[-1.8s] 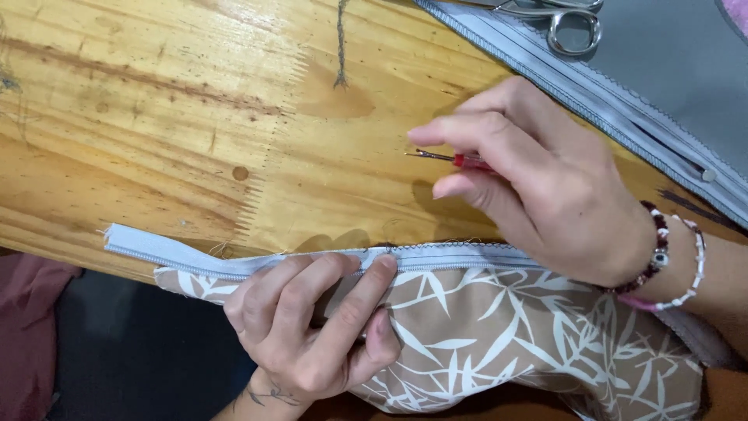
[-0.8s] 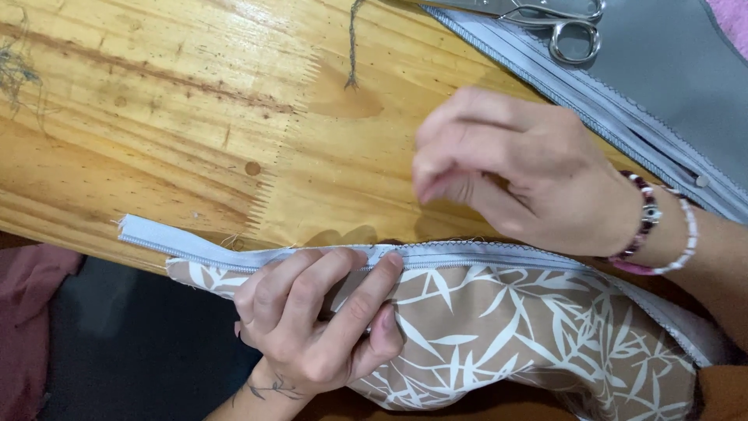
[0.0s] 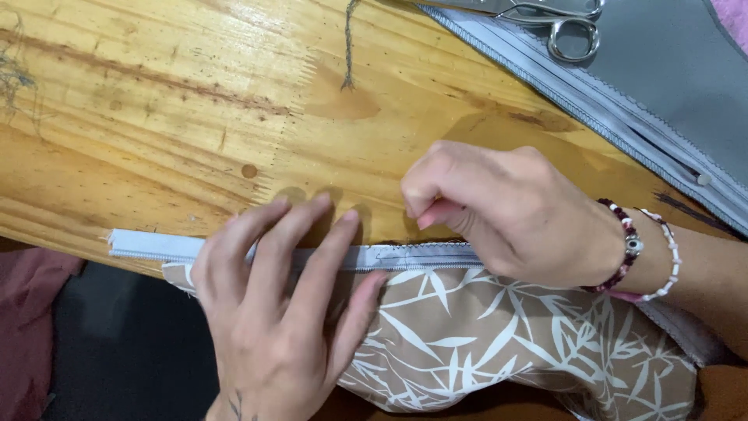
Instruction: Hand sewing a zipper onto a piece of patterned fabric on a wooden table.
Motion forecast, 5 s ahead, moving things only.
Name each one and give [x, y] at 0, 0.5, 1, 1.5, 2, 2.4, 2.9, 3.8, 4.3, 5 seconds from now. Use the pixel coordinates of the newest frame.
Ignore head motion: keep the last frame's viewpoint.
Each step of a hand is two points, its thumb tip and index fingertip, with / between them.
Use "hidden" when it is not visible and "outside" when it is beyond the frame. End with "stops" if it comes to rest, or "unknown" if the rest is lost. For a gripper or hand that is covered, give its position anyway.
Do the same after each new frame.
tan leaf-print fabric with zipper: [462, 318] [463, 318] [467, 325] [463, 321] [450, 332] [445, 336] [441, 335] [450, 329] [455, 324] [480, 332]
red-handled seam ripper: hidden hidden [501, 182] [482, 210] [455, 243] [435, 267] [427, 279] hidden hidden hidden
left hand: [382, 269]/[354, 216] [397, 273]/[361, 262] [395, 274]/[373, 241] [403, 279]/[361, 288] [387, 301]/[369, 318] [365, 335]/[355, 342] [372, 310]/[350, 335] [396, 286]/[390, 287] [392, 273]/[395, 263] [437, 260]/[437, 252]
right hand: [430, 193]/[429, 221] [415, 243]/[394, 231] [427, 205]/[434, 208] [422, 247]/[416, 238] [389, 267]/[391, 278] [405, 256]/[398, 278] [406, 248]/[370, 272] [421, 218]/[431, 242] [449, 202]/[427, 218] [452, 219]/[450, 246]

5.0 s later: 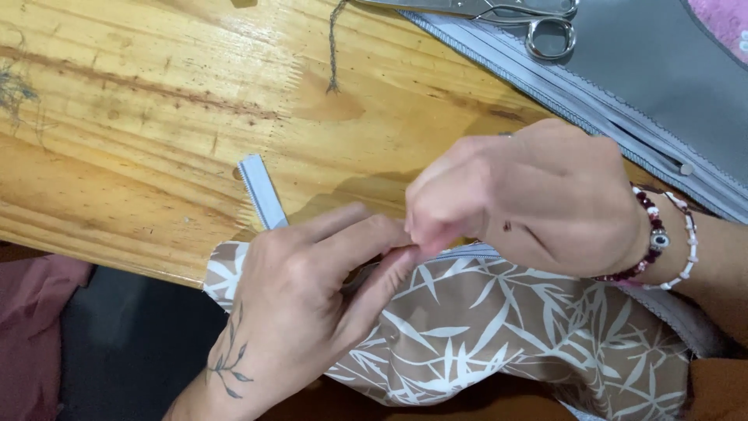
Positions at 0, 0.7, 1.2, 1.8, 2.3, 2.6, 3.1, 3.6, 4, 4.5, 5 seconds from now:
tan leaf-print fabric with zipper: [456, 318] [449, 310] [442, 315] [441, 321] [452, 317] [452, 314] [459, 314] [474, 315] [466, 337] [429, 360] [385, 337]
red-handled seam ripper: hidden hidden [436, 238] [466, 181] [492, 132] [491, 127] [490, 122] [502, 193] [459, 219] [407, 212] outside
left hand: [415, 252]/[417, 244] [385, 226]/[378, 235] [384, 224]/[364, 247] [392, 242]/[391, 256] [386, 229]/[387, 237] [388, 228]/[387, 228] [399, 230]/[395, 229] [406, 233]/[405, 233] [409, 263]/[408, 258] [392, 292]/[355, 262] [373, 300]/[353, 287]
right hand: [423, 209]/[424, 236] [495, 143]/[433, 120] [456, 255]/[422, 231] [442, 261]/[417, 243] [490, 138]/[452, 126] [470, 135]/[462, 121] [508, 140]/[507, 148] [567, 193]/[522, 224] [414, 254]/[422, 258] [355, 243]/[360, 261] outside

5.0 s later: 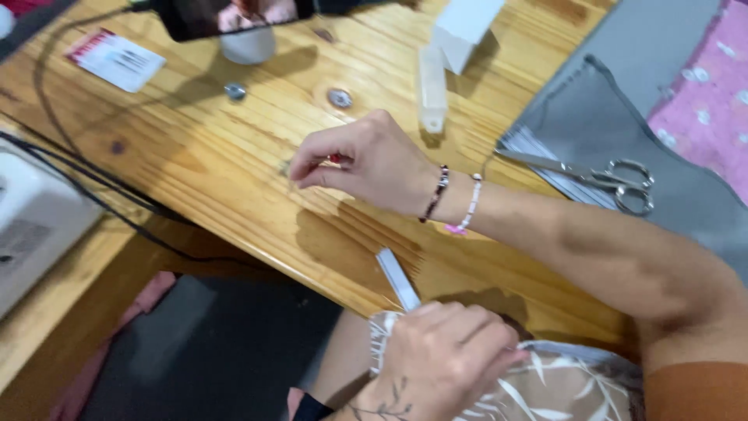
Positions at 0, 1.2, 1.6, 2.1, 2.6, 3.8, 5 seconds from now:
tan leaf-print fabric with zipper: [538, 380] [556, 388] [568, 393] [583, 391] [577, 382] [561, 393] [549, 368]
red-handled seam ripper: [335, 158] [563, 308] [581, 318] [561, 300] [577, 267] [571, 343] [527, 294]
left hand: [533, 349]/[506, 341] [507, 329]/[524, 299] [500, 323]/[506, 300] [518, 326]/[520, 293] [524, 344]/[513, 314] [508, 358]/[503, 362] [519, 365]/[505, 332]
right hand: [294, 184]/[293, 177] [540, 346]/[519, 315] [558, 340]/[543, 335] [532, 318]/[521, 318] [547, 277]/[545, 284] [529, 346]/[530, 339] [524, 305]/[508, 294]

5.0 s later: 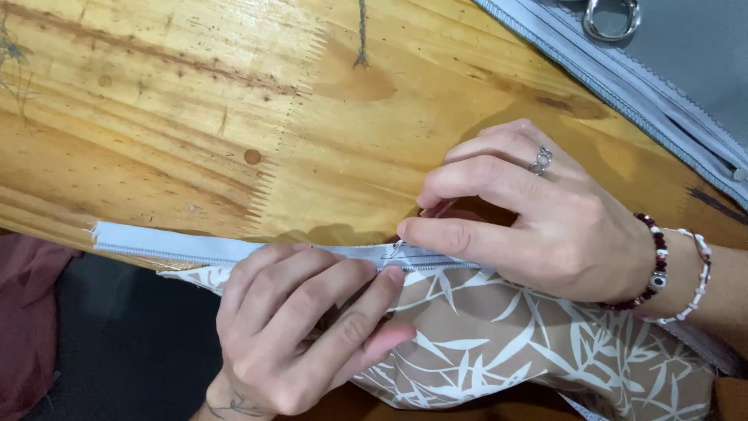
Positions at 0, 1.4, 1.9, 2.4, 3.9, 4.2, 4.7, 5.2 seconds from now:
tan leaf-print fabric with zipper: [456, 325] [468, 328] [473, 337] [486, 350] [531, 344] [510, 327] [491, 314] [499, 323]
red-handled seam ripper: [430, 214] [416, 215] [413, 250] [419, 238] hidden hidden [436, 225] [437, 230]
left hand: [413, 327]/[397, 277] [394, 312]/[399, 274] [395, 311]/[400, 279] [398, 319]/[379, 297] [482, 352]/[461, 278] [481, 352]/[446, 261] stops
right hand: [427, 232]/[402, 219] [439, 208]/[408, 227] [441, 206]/[410, 241] [457, 187]/[424, 224] [493, 216]/[473, 209] [461, 227]/[437, 214] [459, 195]/[438, 211] [462, 196]/[440, 215]

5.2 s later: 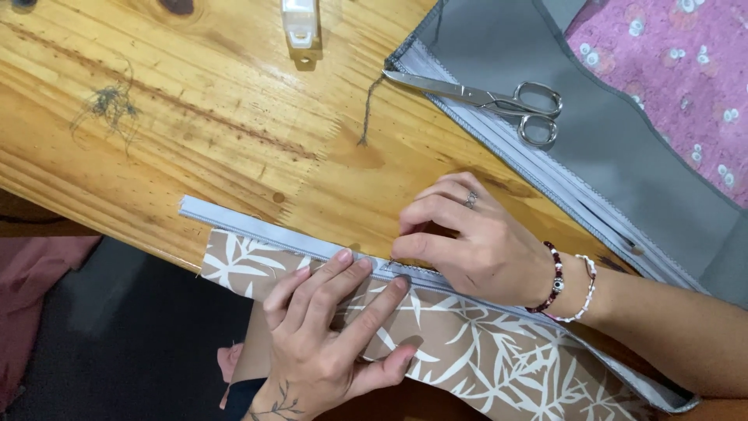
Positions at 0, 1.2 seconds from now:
red-handled seam ripper: [395, 258] [402, 277]
right hand: [413, 236]/[399, 249] [408, 266]/[403, 264]

